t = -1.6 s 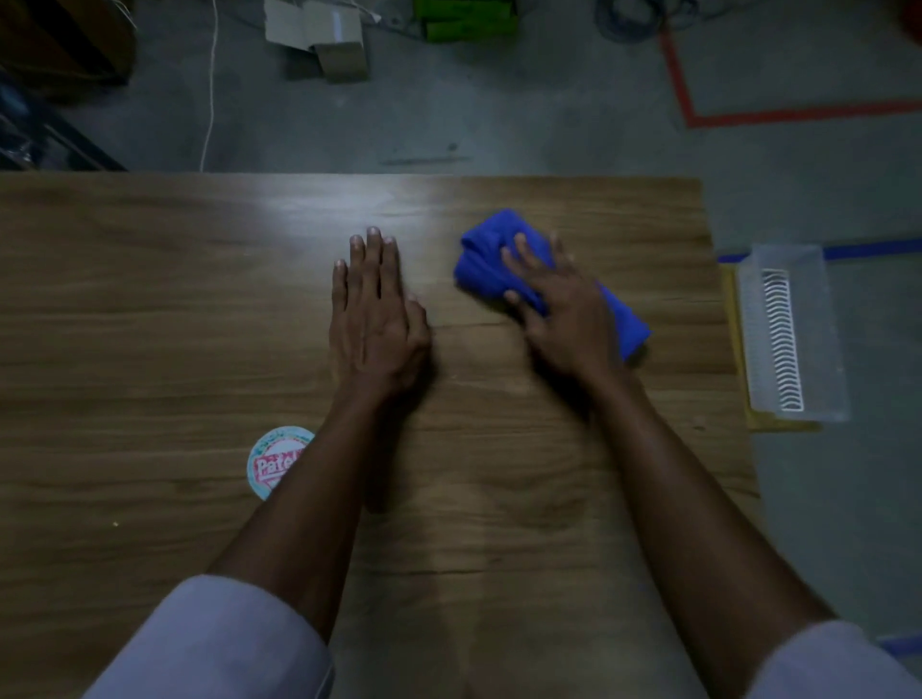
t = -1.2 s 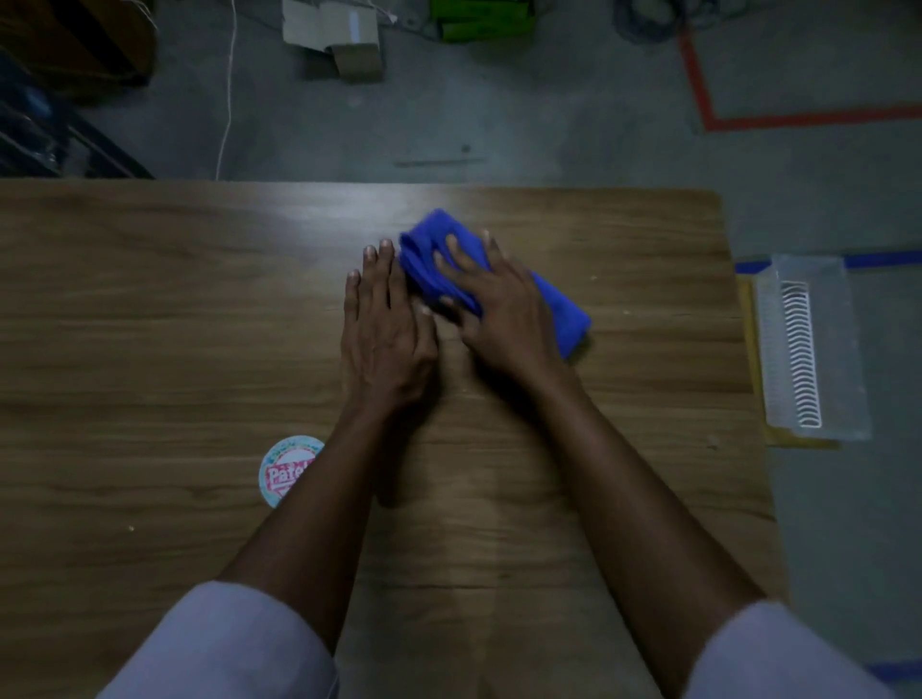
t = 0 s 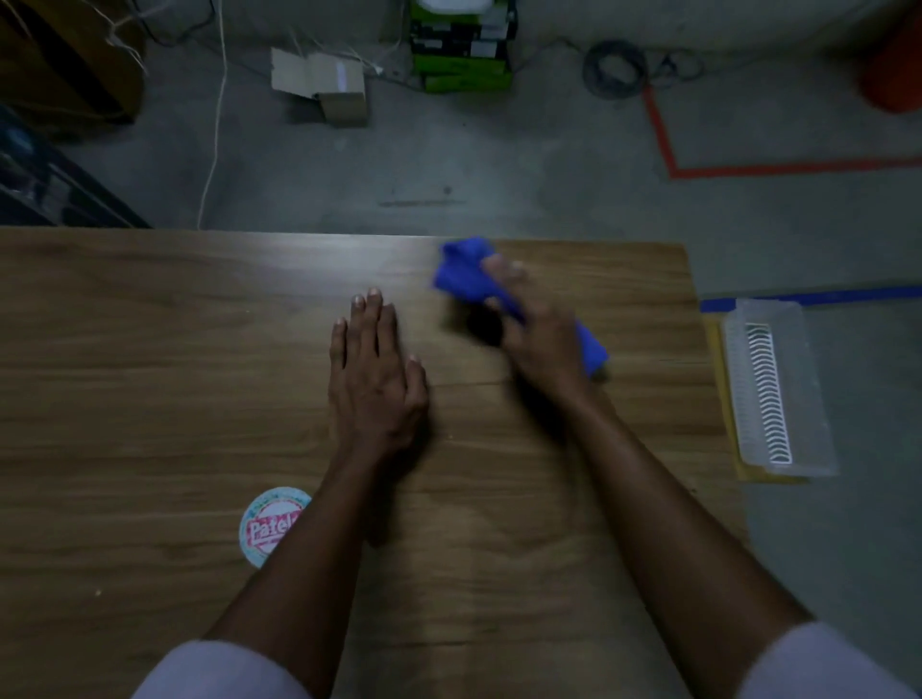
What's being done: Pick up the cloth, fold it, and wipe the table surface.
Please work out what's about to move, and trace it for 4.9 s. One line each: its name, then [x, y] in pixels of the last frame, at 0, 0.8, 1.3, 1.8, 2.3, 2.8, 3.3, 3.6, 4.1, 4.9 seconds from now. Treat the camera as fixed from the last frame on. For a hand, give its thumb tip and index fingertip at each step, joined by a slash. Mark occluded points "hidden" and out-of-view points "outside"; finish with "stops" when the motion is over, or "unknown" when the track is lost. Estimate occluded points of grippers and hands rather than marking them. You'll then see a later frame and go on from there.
blue cloth: [520, 306] [499, 331] [496, 395] [510, 444] [490, 546] [479, 653] [496, 686] outside outside outside
left hand: [410, 356]/[381, 303] [388, 354]/[376, 308] [363, 354]/[377, 336] [392, 489]/[407, 477] [361, 630]/[374, 583] outside/[359, 693] outside outside outside outside/[230, 656]
right hand: [495, 309]/[490, 267] [478, 352]/[453, 319] [470, 420]/[437, 385] [495, 469]/[455, 436] [469, 569]/[430, 529] [463, 675]/[421, 629] outside/[439, 654] outside outside outside/[258, 697]

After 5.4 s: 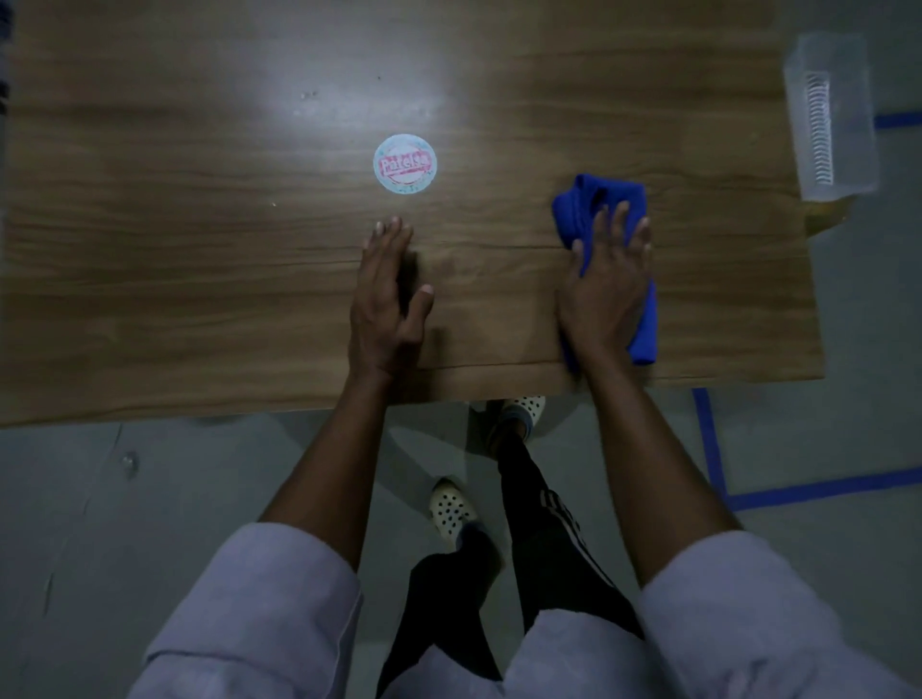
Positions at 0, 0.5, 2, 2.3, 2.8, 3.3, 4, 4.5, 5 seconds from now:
blue cloth: [608, 265] [602, 258] [567, 214] [572, 118] [577, 79] [579, 95] [520, 81] [504, 50] [507, 34]
left hand: [427, 283]/[407, 235] [448, 284]/[414, 232] [444, 174]/[424, 122] [430, 116]/[426, 57] [440, 88]/[427, 40] stops
right hand: [577, 245]/[607, 210] [571, 247]/[586, 202] [528, 218]/[533, 170] [539, 103]/[561, 63] [552, 52]/[584, 15] [551, 78]/[572, 41] [491, 82]/[501, 37] [472, 46]/[479, 3] [472, 34]/outside

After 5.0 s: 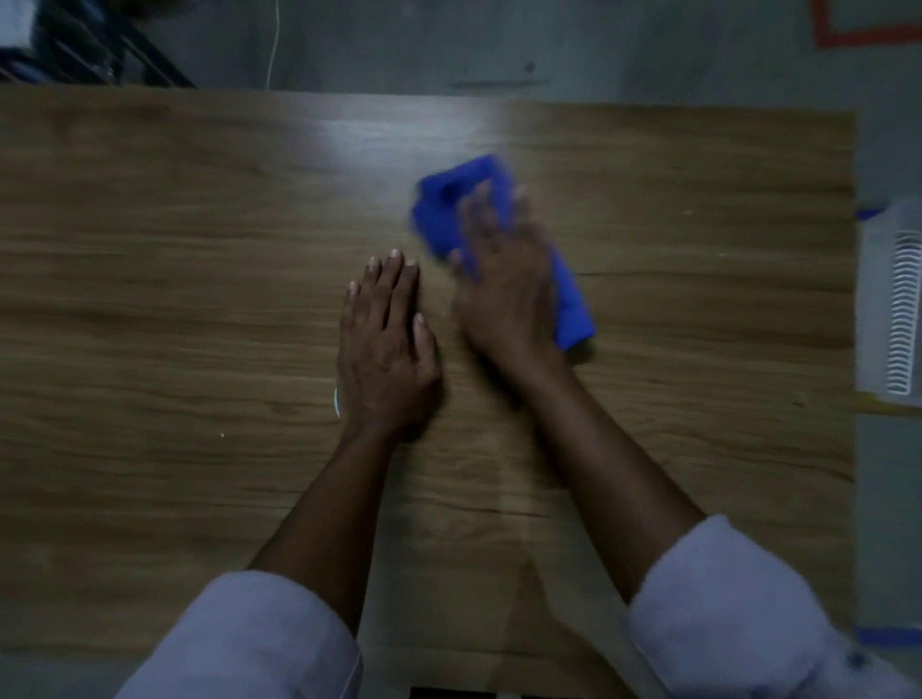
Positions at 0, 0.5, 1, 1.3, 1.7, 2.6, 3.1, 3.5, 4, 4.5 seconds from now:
blue cloth: [501, 254] [468, 215] [499, 170] [620, 166] [580, 220] [551, 384] [590, 518] outside [559, 641] [502, 508]
left hand: [415, 318]/[401, 264] [416, 318]/[399, 256] [415, 319]/[396, 256] [416, 318]/[396, 254] [419, 319]/[400, 257] [412, 366]/[404, 319] [398, 615]/[375, 538] outside/[367, 654] [248, 630]/[301, 608] [273, 581]/[304, 577]
right hand: [458, 256]/[472, 201] [434, 218]/[437, 166] [481, 169]/[465, 119] [587, 159]/[594, 113] [587, 231]/[556, 188] [532, 406]/[498, 363] [554, 513]/[544, 479] outside/[437, 698] [504, 621]/[561, 562] [456, 501]/[492, 446]

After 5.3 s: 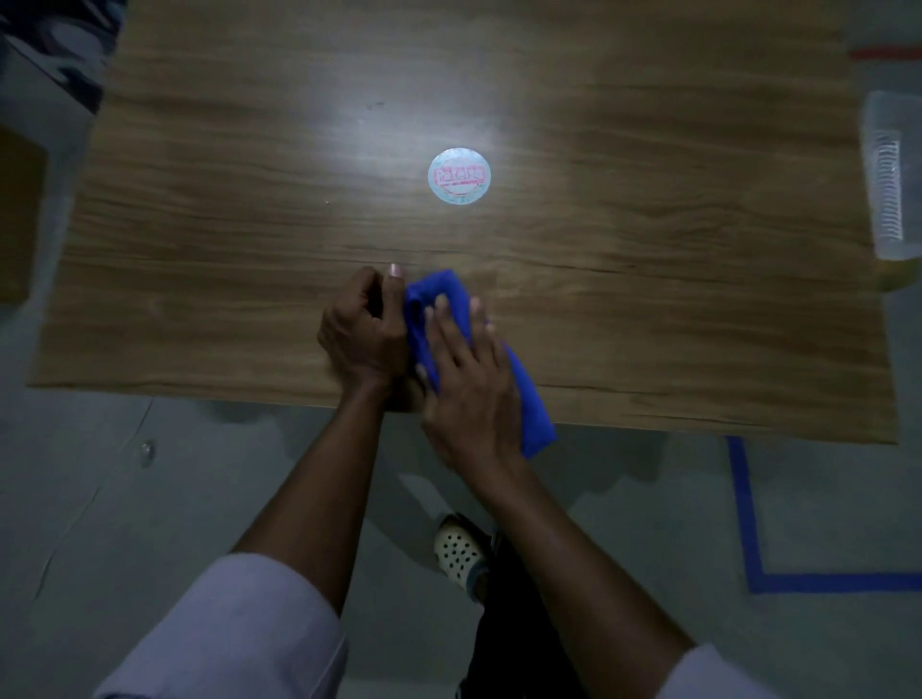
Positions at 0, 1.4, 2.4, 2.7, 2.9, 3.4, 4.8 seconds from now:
blue cloth: [475, 360] [478, 356] [488, 223] [524, 150] [544, 129] [501, 123] [520, 2]
left hand: [387, 264]/[386, 306] [398, 265]/[393, 302] [384, 127]/[404, 166] [412, 66]/[416, 102] [440, 37]/[444, 44] [445, 59]/[421, 38] [460, 80]/[429, 39]
right hand: [428, 366]/[436, 311] [444, 348]/[477, 297] [450, 235]/[444, 190] [495, 134]/[517, 98] [516, 127]/[519, 87] [466, 133]/[459, 91] outside

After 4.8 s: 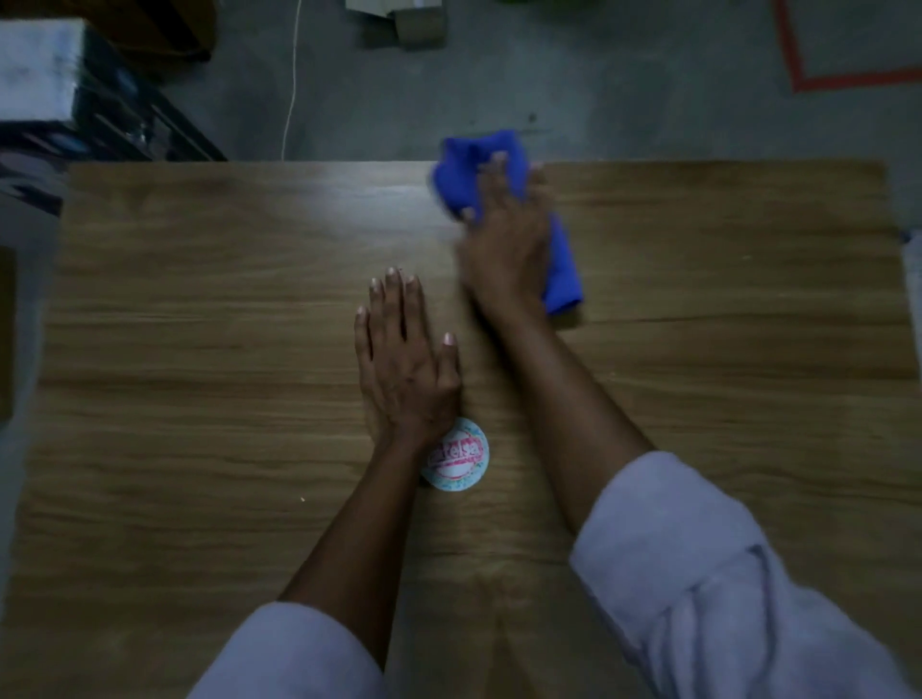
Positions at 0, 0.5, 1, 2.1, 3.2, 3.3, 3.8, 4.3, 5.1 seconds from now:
blue cloth: [507, 221] [640, 225] [561, 322] [539, 424] [624, 554] [541, 639] [604, 690] outside outside
left hand: [443, 333]/[403, 280] [441, 333]/[400, 278] [432, 335]/[403, 281] [418, 366]/[415, 314] [387, 669]/[364, 611] outside/[358, 616] outside/[371, 631] outside/[380, 640] outside/[366, 656]
right hand: [476, 213]/[504, 159] [617, 200]/[654, 168] [567, 357]/[515, 299] [525, 454]/[480, 404] [582, 562]/[582, 507] [515, 671]/[492, 598] [567, 693]/[581, 631] outside/[584, 648] outside/[448, 691]

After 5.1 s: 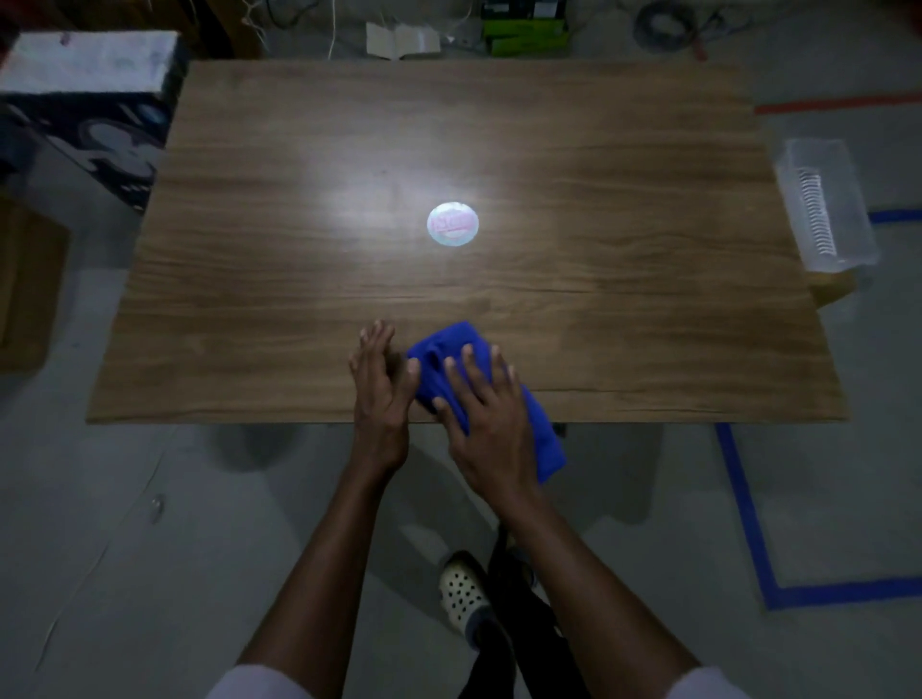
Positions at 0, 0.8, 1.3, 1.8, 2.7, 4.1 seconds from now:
blue cloth: [486, 399] [546, 352] [532, 319] [529, 251] [468, 264] [455, 139]
left hand: [413, 362]/[393, 330] [394, 336]/[392, 312] [401, 267]/[401, 241] [395, 266]/[391, 234] [399, 262]/[378, 231] [388, 133]/[372, 112]
right hand: [441, 397]/[452, 356] [519, 337]/[530, 306] [505, 299]/[532, 273] [502, 231]/[527, 208] [442, 274]/[438, 235] [436, 149]/[434, 108]

